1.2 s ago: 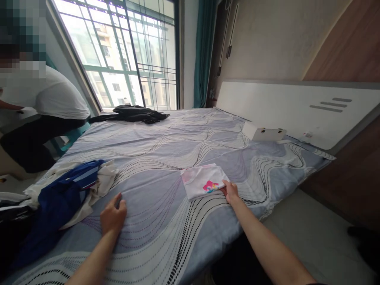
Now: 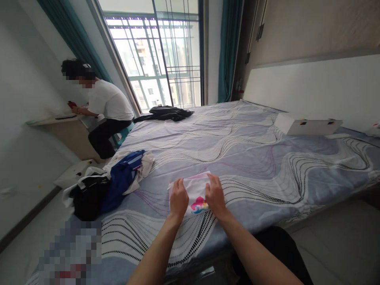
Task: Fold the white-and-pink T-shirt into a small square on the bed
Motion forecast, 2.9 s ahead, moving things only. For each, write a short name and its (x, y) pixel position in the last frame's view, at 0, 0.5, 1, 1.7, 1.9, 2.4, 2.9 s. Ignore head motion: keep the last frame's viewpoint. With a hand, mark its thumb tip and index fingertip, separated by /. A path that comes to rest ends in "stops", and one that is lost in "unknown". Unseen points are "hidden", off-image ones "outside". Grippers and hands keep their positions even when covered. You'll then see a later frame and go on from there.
white-and-pink T-shirt: (194, 195) (195, 196) (194, 196) (194, 196) (194, 196) (226, 165) (251, 176)
left hand: (182, 190)/(183, 181) (181, 192)/(178, 183) (190, 193)/(188, 184) (174, 196)/(166, 189) (175, 199)/(167, 204) (207, 152)/(205, 152) (251, 173)/(252, 167)
right hand: (208, 187)/(208, 176) (208, 183)/(208, 174) (191, 192)/(191, 182) (207, 187)/(210, 185) (207, 188)/(206, 186) (240, 167)/(238, 168) (263, 184)/(279, 180)

